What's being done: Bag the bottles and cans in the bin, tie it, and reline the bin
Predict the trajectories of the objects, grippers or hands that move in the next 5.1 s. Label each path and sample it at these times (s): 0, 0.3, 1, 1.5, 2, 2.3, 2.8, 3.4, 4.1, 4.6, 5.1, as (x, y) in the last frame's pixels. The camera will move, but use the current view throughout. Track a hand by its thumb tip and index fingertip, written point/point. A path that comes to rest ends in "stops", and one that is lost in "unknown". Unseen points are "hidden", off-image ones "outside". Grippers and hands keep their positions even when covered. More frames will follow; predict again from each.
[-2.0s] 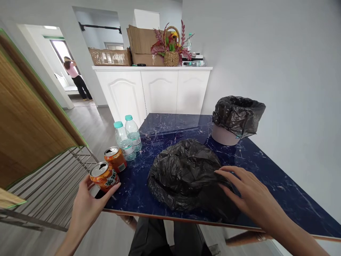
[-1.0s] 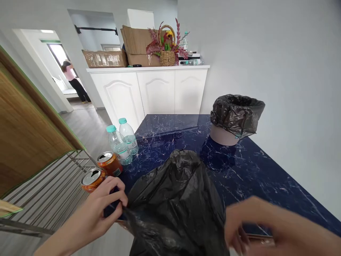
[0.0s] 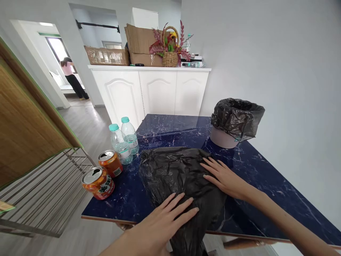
black plastic trash bag: (180, 186) (181, 188) (187, 177) (183, 173) (190, 174) (195, 184) (176, 181) (176, 174) (176, 173) (169, 178) (174, 173)
left hand: outside/(199, 213) (163, 228)/(185, 218) (161, 166)/(167, 150) (172, 166)/(174, 155) (183, 174)/(188, 159) (184, 183)/(191, 173) (162, 198)/(170, 191) (166, 174)/(168, 180) (170, 173)/(174, 160) (164, 173)/(168, 160) (163, 175)/(167, 163)
right hand: (206, 177)/(200, 163) (213, 188)/(207, 172) (213, 176)/(215, 169) (195, 177)/(192, 162) (214, 170)/(217, 160) (219, 180)/(211, 172) (179, 166)/(175, 156) (190, 192)/(181, 177) (180, 160)/(174, 152) (169, 170)/(166, 158) (176, 166)/(175, 159)

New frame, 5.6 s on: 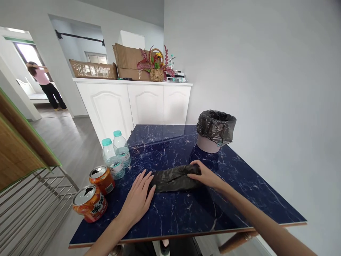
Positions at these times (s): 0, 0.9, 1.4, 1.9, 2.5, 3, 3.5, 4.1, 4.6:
black plastic trash bag: (175, 178) (235, 173) stops
black bin liner: (216, 126) (216, 126) (210, 126) (191, 151) (234, 159) stops
mauve plastic waste bin: (210, 141) (210, 141) (206, 143) (186, 175) (202, 184) stops
clear bottle with teal cap: (121, 149) (121, 149) (121, 149) (121, 149) (122, 149) (140, 112) (176, 136) hidden hidden
left hand: (154, 189)/(156, 176) (154, 190)/(156, 181) (153, 192)/(156, 182) (143, 186)/(148, 181) (129, 133)/(125, 132) (141, 102)/(138, 98) (197, 129)/(190, 124) (189, 130)/(179, 124) (167, 179)/(162, 160)
right hand: (189, 174)/(190, 167) (210, 143)/(208, 133) (209, 125)/(211, 124) (198, 149)/(199, 147) (224, 182)/(222, 172) (218, 190)/(215, 185) stops

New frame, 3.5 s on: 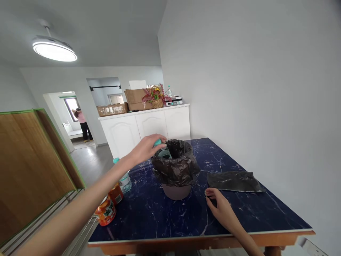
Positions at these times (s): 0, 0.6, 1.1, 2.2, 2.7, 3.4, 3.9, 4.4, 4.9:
clear bottle with teal cap: (124, 178) (124, 178) (124, 178) (168, 146) hidden hidden hidden hidden hidden
orange soda can: (106, 211) (106, 211) (106, 211) (106, 211) (106, 211) (106, 211) (106, 211) (112, 209) (161, 143)
orange soda can: (116, 194) (116, 194) (116, 194) (116, 194) (116, 194) (134, 142) (170, 158) stops
left hand: (167, 144)/(167, 141) (167, 146)/(166, 142) (155, 183)/(156, 171) (162, 140)/(162, 134) (131, 167)/(129, 160) (132, 147)/(125, 140) (140, 162)/(134, 152) (122, 200)/(119, 194) (157, 137)/(156, 132)

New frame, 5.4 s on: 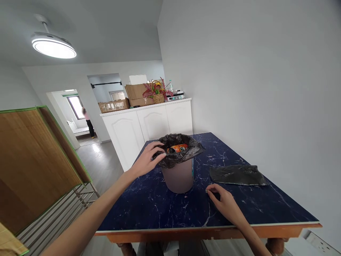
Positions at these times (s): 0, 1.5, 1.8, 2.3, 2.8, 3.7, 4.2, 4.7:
black bin liner: (179, 152) (150, 168) (149, 163) (145, 149) (145, 156) (156, 158) (142, 153) (147, 149)
left hand: (165, 154)/(166, 152) (141, 148)/(140, 145) (136, 143)/(134, 134) (119, 130)/(110, 123) (111, 145)/(104, 134) (142, 163)/(147, 158) (127, 128)/(133, 127) (132, 118)/(129, 118)
right hand: (208, 190)/(207, 191) (178, 151)/(181, 142) (181, 141)/(182, 133) (190, 125)/(191, 119) (210, 139)/(208, 131) (188, 160)/(184, 149) (187, 122)/(182, 125) (177, 103)/(179, 112)

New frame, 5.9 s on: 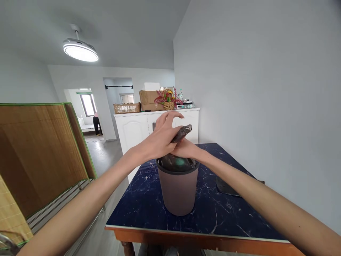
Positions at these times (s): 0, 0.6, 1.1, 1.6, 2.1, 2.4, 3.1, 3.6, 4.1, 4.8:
black bin liner: (178, 156) (179, 148) (178, 153) (177, 154) (178, 156) (177, 157) (173, 159) (171, 162) (176, 161) (176, 162)
left hand: (186, 138)/(182, 140) (183, 148)/(174, 142) (175, 145)/(180, 145) (173, 148)/(175, 148) (176, 145)/(179, 149) (173, 140)/(173, 149) (173, 137)/(176, 144) (169, 143)/(166, 149) (169, 140)/(171, 146) (168, 157)/(170, 152)

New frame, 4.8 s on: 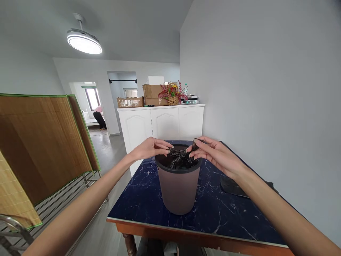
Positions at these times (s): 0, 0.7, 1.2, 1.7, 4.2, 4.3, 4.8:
black plastic trash bag: (237, 187) (237, 187) (237, 187) (237, 187) (249, 188) (248, 188) (260, 198)
black bin liner: (180, 159) (178, 159) (180, 160) (177, 159) (238, 164) stops
mauve plastic waste bin: (178, 188) (178, 188) (178, 188) (178, 188) (185, 157) (184, 159) (181, 158)
left hand: (171, 152)/(173, 147) (163, 145)/(163, 147) (160, 142)/(159, 142) (164, 130)/(166, 129) (181, 157)/(178, 155) (181, 157)/(178, 155) (183, 175)/(187, 170)
right hand: (195, 141)/(191, 146) (194, 152)/(196, 162) (208, 159)/(210, 168) (174, 154)/(188, 155) (267, 189)/(273, 188) (269, 192)/(272, 192) (270, 202)/(266, 200)

